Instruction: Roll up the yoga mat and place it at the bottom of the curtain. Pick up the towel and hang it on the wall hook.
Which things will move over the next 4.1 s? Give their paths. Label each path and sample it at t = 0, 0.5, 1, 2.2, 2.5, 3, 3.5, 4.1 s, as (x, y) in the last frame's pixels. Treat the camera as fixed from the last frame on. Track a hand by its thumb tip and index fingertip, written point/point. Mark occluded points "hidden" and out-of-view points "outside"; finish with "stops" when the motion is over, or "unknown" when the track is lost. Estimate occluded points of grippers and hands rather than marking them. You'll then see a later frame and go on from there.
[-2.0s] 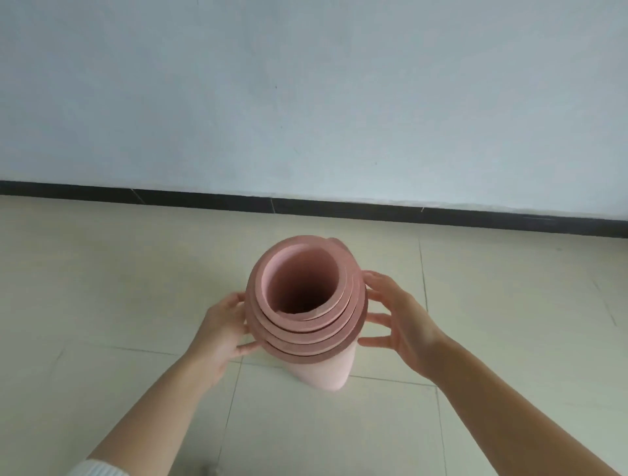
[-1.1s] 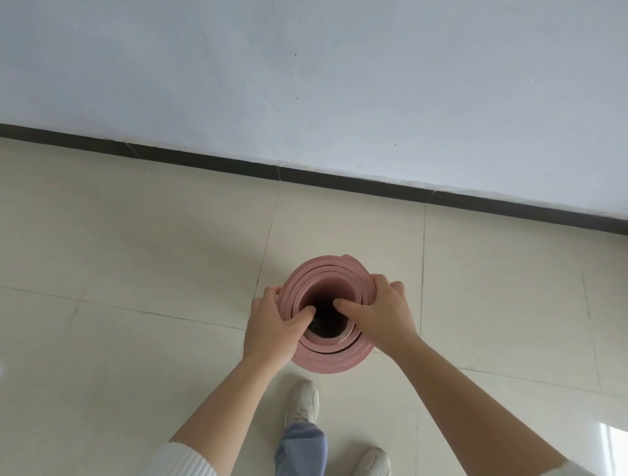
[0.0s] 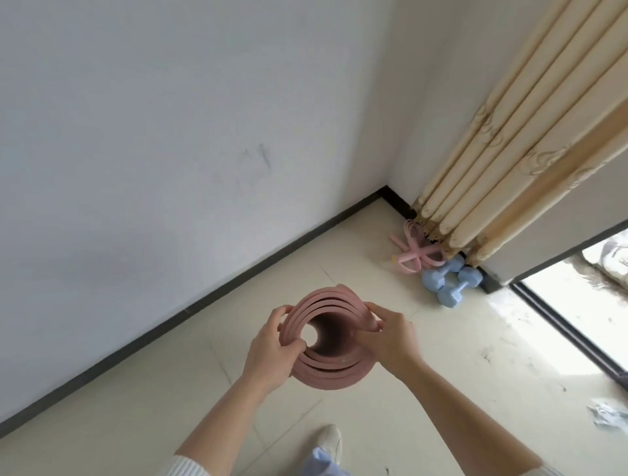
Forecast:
pink rolled yoga mat: (330, 338) (400, 231) (404, 195) (401, 180) (404, 176) (404, 176) hidden hidden
left hand: (302, 342)/(299, 309) (413, 184)/(407, 167) (420, 134)/(421, 120) (414, 131)/(406, 120) (390, 142)/(377, 132) (299, 246)/(274, 237) outside unknown
right hand: (356, 334)/(352, 307) (456, 185)/(457, 174) (450, 131)/(449, 121) (430, 129)/(430, 123) (408, 138)/(405, 134) (317, 225)/(306, 209) outside unknown

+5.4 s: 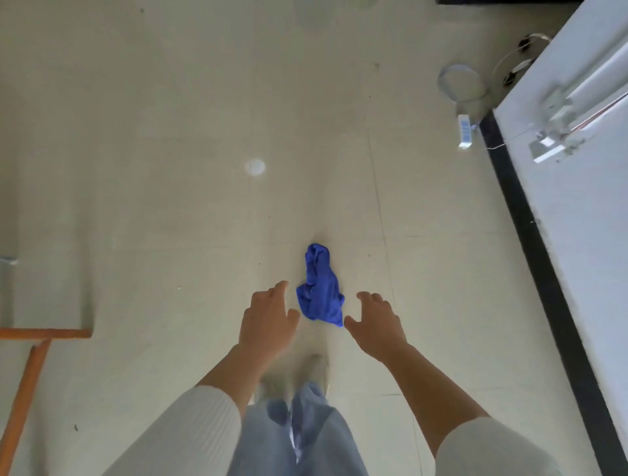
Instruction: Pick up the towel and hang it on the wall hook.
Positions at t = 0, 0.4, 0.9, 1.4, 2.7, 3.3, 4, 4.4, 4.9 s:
blue towel: (320, 289) (320, 289) (318, 285) (335, 250) hidden hidden hidden hidden hidden
left hand: (291, 305)/(283, 277) (299, 284)/(298, 273) (312, 273)/(312, 275) (320, 240)/(325, 244) unknown
right hand: (350, 314)/(358, 299) (335, 287)/(338, 285) (327, 281)/(329, 280) (355, 262)/(355, 257) unknown

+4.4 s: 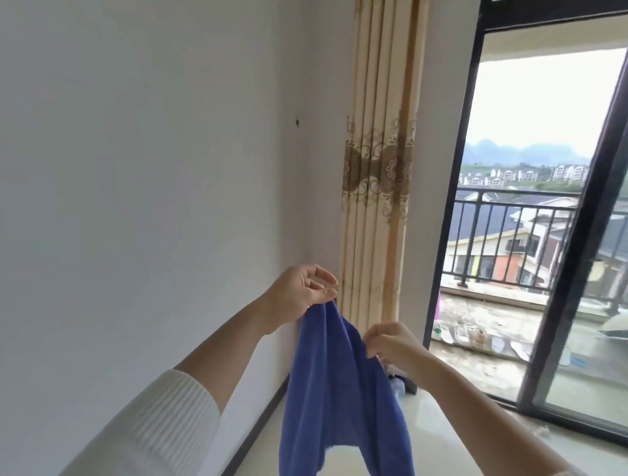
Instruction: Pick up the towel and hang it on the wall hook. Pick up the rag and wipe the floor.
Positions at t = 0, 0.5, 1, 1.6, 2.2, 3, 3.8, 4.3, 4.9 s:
blue towel: (341, 395) (307, 277) (305, 217) (312, 175) (304, 162) (310, 167) hidden hidden hidden
left hand: (336, 291)/(337, 287) (308, 225)/(307, 221) (296, 191)/(297, 191) (300, 141)/(306, 138) (293, 133)/(293, 135) (283, 156)/(283, 149) (209, 257)/(186, 231) unknown
right hand: (370, 356)/(365, 352) (314, 244)/(309, 246) (314, 176)/(309, 177) (318, 141)/(312, 140) (304, 135)/(301, 129) (290, 151)/(290, 145) (203, 245)/(182, 223) unknown

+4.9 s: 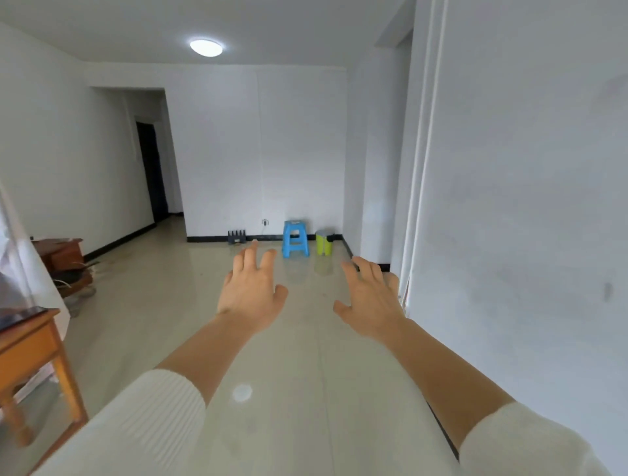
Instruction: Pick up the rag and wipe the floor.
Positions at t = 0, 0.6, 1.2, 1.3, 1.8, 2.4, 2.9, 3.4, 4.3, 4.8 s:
left hand: (278, 284)/(272, 248) (260, 214)/(256, 199) (261, 193)/(258, 183) (260, 191)/(258, 180) (266, 186)/(263, 177) (275, 185)/(271, 180) (276, 183)/(274, 180) (284, 188)/(281, 186) (290, 218)/(288, 218) (290, 224)/(288, 223)
right hand: (335, 299)/(343, 263) (288, 220)/(290, 203) (281, 199)/(283, 187) (279, 196)/(281, 185) (279, 188)/(281, 180) (286, 187)/(289, 181) (286, 185)/(289, 182) (291, 187)/(293, 184) (297, 218)/(299, 219) (296, 224)/(297, 223)

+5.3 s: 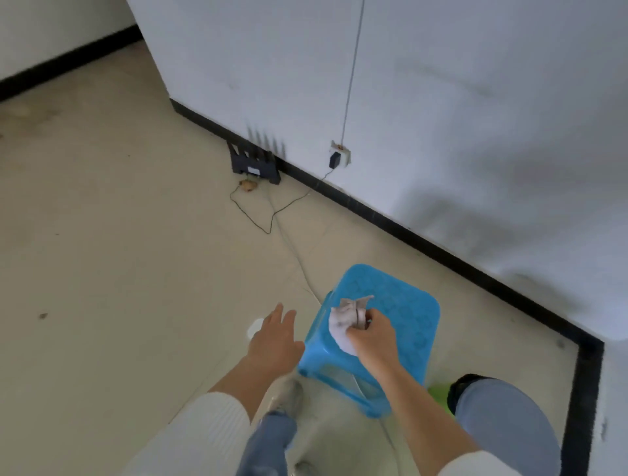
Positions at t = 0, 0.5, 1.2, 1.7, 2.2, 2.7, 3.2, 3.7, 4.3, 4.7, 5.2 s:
small gray rag: (348, 323) outside hidden hidden hidden hidden hidden hidden hidden hidden hidden
left hand: (299, 336)/(293, 303) outside unknown
right hand: (353, 330)/(359, 332) outside unknown

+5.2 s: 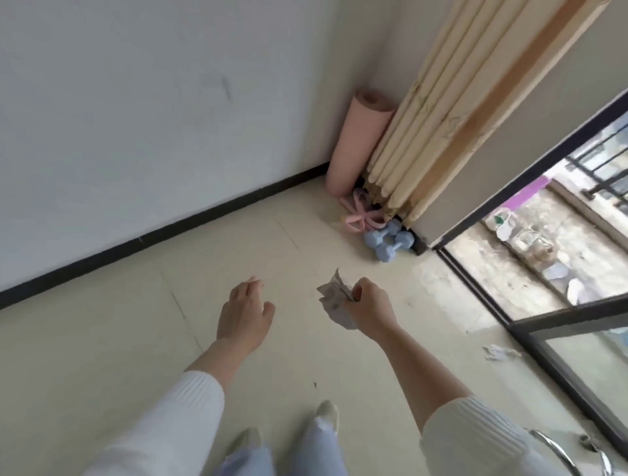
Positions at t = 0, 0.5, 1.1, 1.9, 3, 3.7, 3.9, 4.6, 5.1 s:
small gray rag: (337, 300) (297, 295) (255, 292) (241, 253) (213, 252) (224, 254) (218, 271) (252, 323) (254, 317)
left hand: (266, 300)/(261, 281) (259, 318)/(251, 310) (231, 310)/(219, 302) (213, 313)/(199, 308) (213, 314)/(198, 309) (213, 314)/(199, 309) (212, 313)/(198, 308) (225, 328)/(214, 322) (225, 331)/(215, 322)
right hand: (349, 299)/(355, 300) (298, 294)/(305, 295) (261, 287)/(262, 283) (238, 258)/(239, 247) (212, 258)/(209, 249) (224, 259)/(221, 250) (220, 278)/(213, 269) (260, 325)/(249, 323) (259, 324)/(251, 318)

